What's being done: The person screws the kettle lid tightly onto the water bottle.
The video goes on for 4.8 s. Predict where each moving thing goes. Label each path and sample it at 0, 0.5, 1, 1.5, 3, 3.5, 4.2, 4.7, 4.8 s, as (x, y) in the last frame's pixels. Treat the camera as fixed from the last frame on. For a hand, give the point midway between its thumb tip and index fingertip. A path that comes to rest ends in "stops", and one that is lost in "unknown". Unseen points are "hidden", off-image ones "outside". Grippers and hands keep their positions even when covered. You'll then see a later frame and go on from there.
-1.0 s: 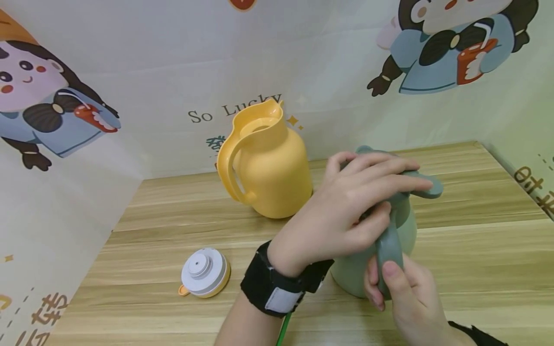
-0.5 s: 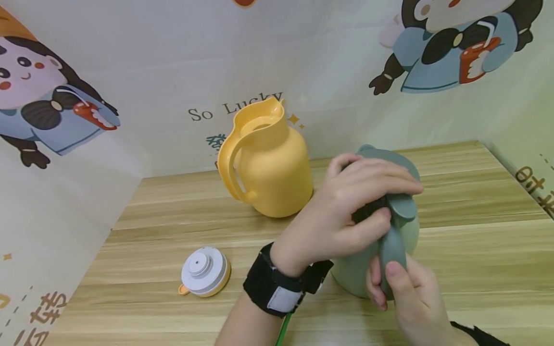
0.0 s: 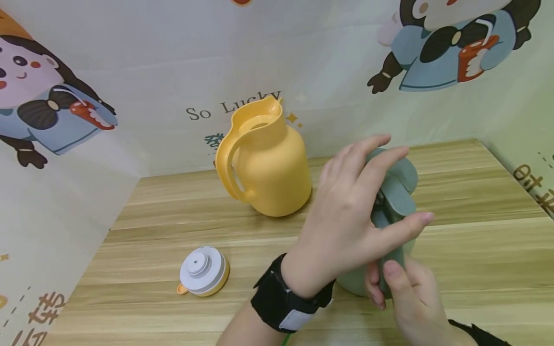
green thermos jug: (377, 235) (379, 232) (375, 229) (375, 227) (375, 227) (373, 229) (372, 229) (375, 226) (378, 224)
left hand: (402, 185) (396, 182) (381, 182) (373, 180) (346, 187) (339, 213) (336, 232) (339, 230) (341, 228)
right hand: (365, 264) (365, 264) (365, 263) (365, 263) (366, 262) (366, 263) (365, 263) (371, 259) (374, 256)

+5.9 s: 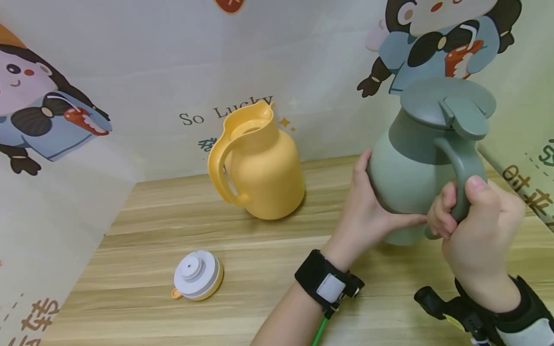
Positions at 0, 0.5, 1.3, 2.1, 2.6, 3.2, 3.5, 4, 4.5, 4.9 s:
green thermos jug: (421, 167) (438, 147) (439, 140) (436, 147) (434, 149) (435, 149) (435, 150) (433, 150) stops
gray-green lid with lever: (448, 102) (471, 75) (462, 72) (455, 86) stops
left hand: (382, 179) (396, 160) (390, 164) (391, 169) (392, 171) (391, 176) (390, 178) (371, 185) (323, 181) (288, 170)
right hand: (438, 193) (454, 160) (448, 142) (446, 147) (448, 148) (449, 149) (448, 149) (448, 148) (447, 145) (451, 141)

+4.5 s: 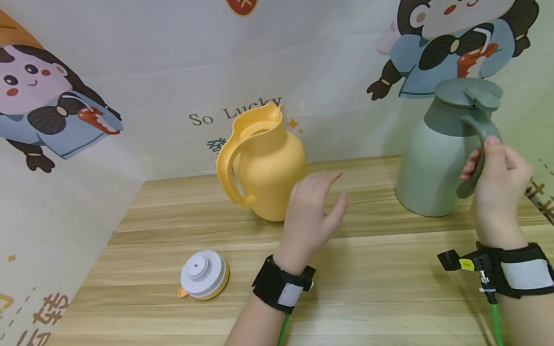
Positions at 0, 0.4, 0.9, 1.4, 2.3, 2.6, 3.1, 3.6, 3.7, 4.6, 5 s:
yellow thermos jug: (267, 167) (267, 167) (267, 167) (267, 167) (267, 167) (268, 169) (270, 170) (271, 171) (273, 171) (288, 169) (296, 171)
left hand: (332, 183) (297, 172) (264, 164) (236, 154) (223, 157) (223, 158) (233, 165) (242, 171) (244, 171) (260, 175) (271, 185)
right hand: (458, 149) (463, 145) (462, 140) (393, 154) (310, 163) (297, 170) (288, 182) (288, 185) (289, 185) (305, 177) (316, 179)

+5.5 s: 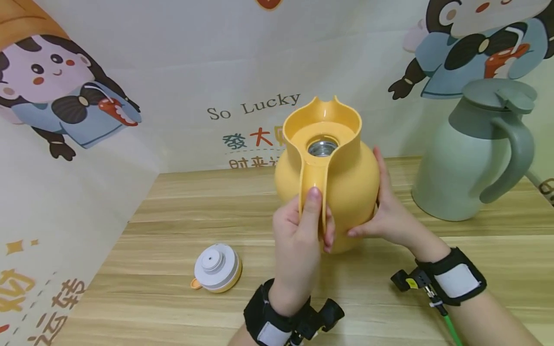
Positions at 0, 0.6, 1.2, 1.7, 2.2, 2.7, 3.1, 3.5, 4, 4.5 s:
yellow thermos jug: (327, 181) (341, 204) (342, 213) stops
left hand: (314, 202) (338, 233) (339, 247) (341, 246) (339, 250) (340, 248) (341, 247) (319, 229) (274, 204) (249, 219)
right hand: (349, 188) (361, 211) (363, 221) (362, 222) unknown

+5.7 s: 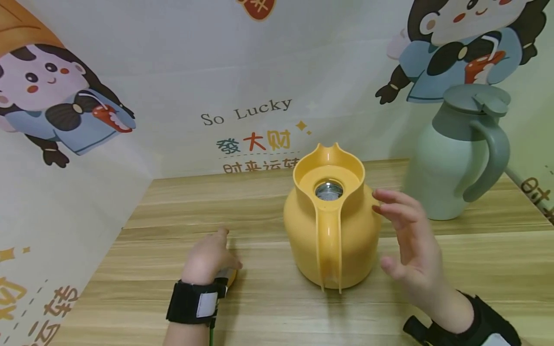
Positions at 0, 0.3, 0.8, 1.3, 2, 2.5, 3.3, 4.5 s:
yellow and white lid: (220, 271) (220, 271) (221, 269) (222, 265) (226, 237) (229, 223) (233, 206) (225, 181)
left hand: (230, 242) (231, 241) (231, 245) (231, 251) (234, 216) (234, 205) (230, 193) (219, 188)
right hand: (363, 224) (347, 233) (316, 254) (311, 262) stops

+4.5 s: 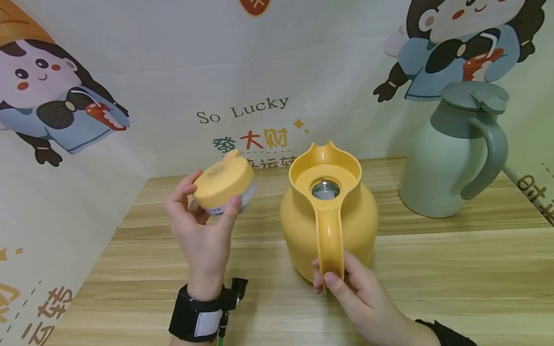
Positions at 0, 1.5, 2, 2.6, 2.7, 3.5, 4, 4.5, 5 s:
yellow and white lid: (224, 185) (295, 148) (311, 153) (316, 163) (316, 163) (323, 164) stops
left hand: (217, 188) (289, 158) (306, 162) (312, 172) (313, 172) (316, 171) (319, 170) (319, 174) (319, 176)

